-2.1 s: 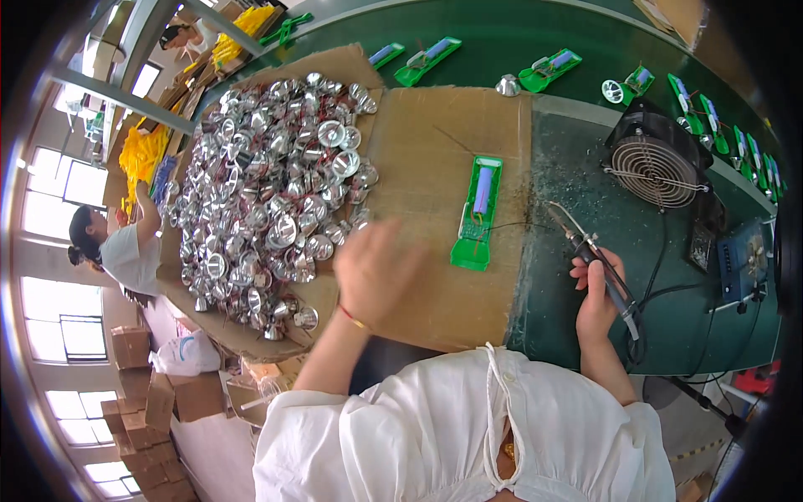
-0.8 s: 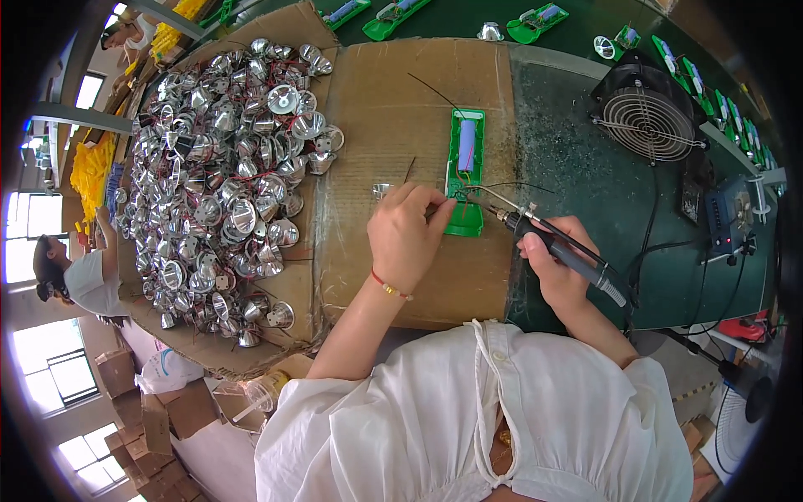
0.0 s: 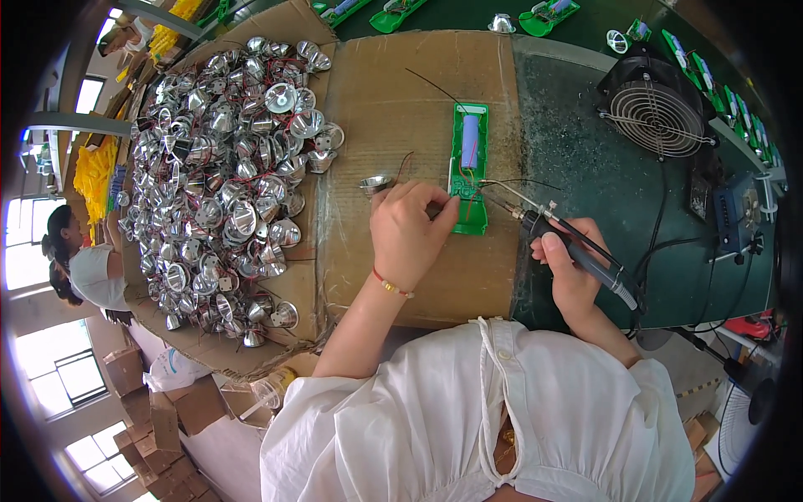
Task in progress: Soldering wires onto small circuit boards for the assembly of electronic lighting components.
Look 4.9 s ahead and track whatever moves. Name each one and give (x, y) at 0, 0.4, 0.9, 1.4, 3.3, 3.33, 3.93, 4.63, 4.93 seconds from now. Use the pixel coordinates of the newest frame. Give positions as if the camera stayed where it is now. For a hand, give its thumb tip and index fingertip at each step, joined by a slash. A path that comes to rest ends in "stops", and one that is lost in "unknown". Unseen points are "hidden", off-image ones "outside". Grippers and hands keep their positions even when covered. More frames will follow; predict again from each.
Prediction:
soldering iron with solder feeder: (567, 247) (568, 249) (570, 251) (567, 253) (573, 258) (573, 258) (572, 262) (583, 262) (584, 261)
left hand: (453, 197)/(440, 202) (450, 220)/(439, 211) (448, 208)/(439, 208) (462, 215)/(451, 212) (453, 215)/(452, 207) (455, 216)/(454, 209) (457, 220)/(451, 217) stops
right hand: (546, 235)/(553, 226) (548, 237)/(554, 228) (549, 240)/(555, 230) (545, 242)/(551, 232) (552, 247)/(557, 238) (552, 247)/(557, 239) (548, 251)/(555, 239) (559, 249)/(566, 239) (561, 247)/(570, 237)

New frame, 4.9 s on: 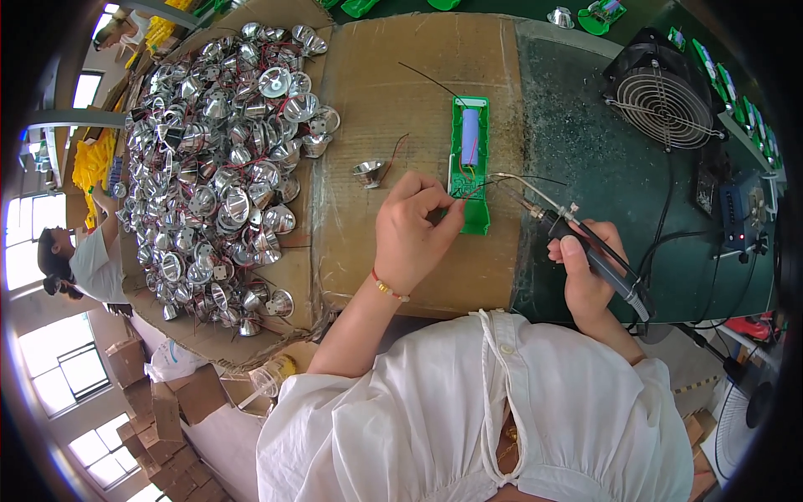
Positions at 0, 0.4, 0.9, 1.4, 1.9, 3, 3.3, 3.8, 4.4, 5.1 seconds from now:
soldering iron with solder feeder: (588, 252) (622, 249) (612, 245) (620, 233) (621, 241) (572, 246) (572, 246) (557, 243) (575, 246) (615, 228)
green housing with battery and circuit board: (470, 164) (494, 142) outside stops
green housing with battery and circuit board: (445, 4) (445, 4) outside (496, 90) (475, 168) (475, 168) (475, 168) (475, 168) (480, 166) (512, 35)
silver reflector cup with wires: hidden (458, 237) (529, 9) stops
left hand: (457, 202)/(450, 202) (455, 186)/(448, 188) outside (478, 140)/(472, 86) (403, 148)/(392, 147) (449, 196)/(440, 198) (448, 196)/(440, 199) (451, 191)/(440, 198) (449, 191)/(437, 199) (470, 66)/(461, 68)
right hand: (565, 236)/(574, 226) (602, 230)/(608, 224) (585, 228)/(595, 224) (602, 216)/(605, 212) (609, 220)/(609, 214) (549, 232)/(554, 226) (548, 232)/(554, 223) (534, 230)/(540, 222) (552, 232)/(559, 221) (599, 208)/(602, 205)

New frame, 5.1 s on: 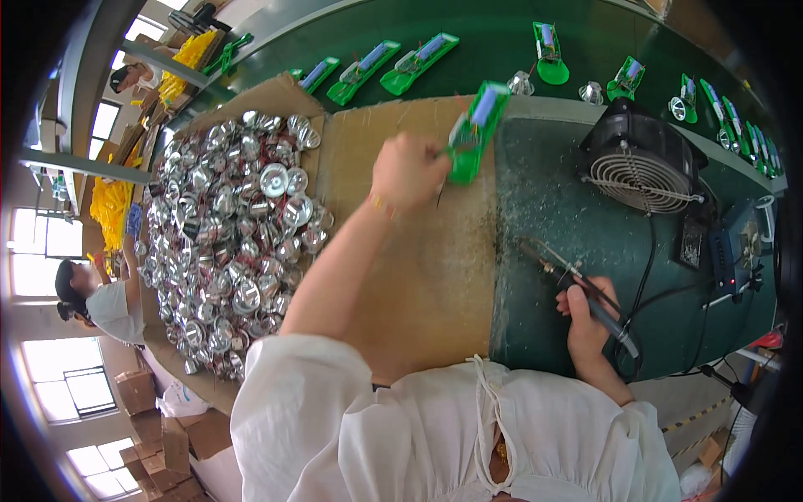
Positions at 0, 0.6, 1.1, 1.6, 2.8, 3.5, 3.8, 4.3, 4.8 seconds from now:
soldering iron with solder feeder: (587, 301) (583, 302) (599, 297) (548, 335) (518, 317) stops
green housing with battery and circuit board: (477, 132) (502, 69) stops
green housing with battery and circuit board: (419, 64) (420, 100) (430, 266) stops
left hand: (446, 156)/(440, 156) (412, 128)/(400, 88) (313, 232)/(283, 213) (397, 289)/(394, 285) (414, 279)/(412, 277) stops
right hand: (572, 284)/(576, 280) (564, 291)/(572, 287) (582, 279)/(582, 273) (524, 323)/(532, 312) (494, 306)/(502, 302) stops

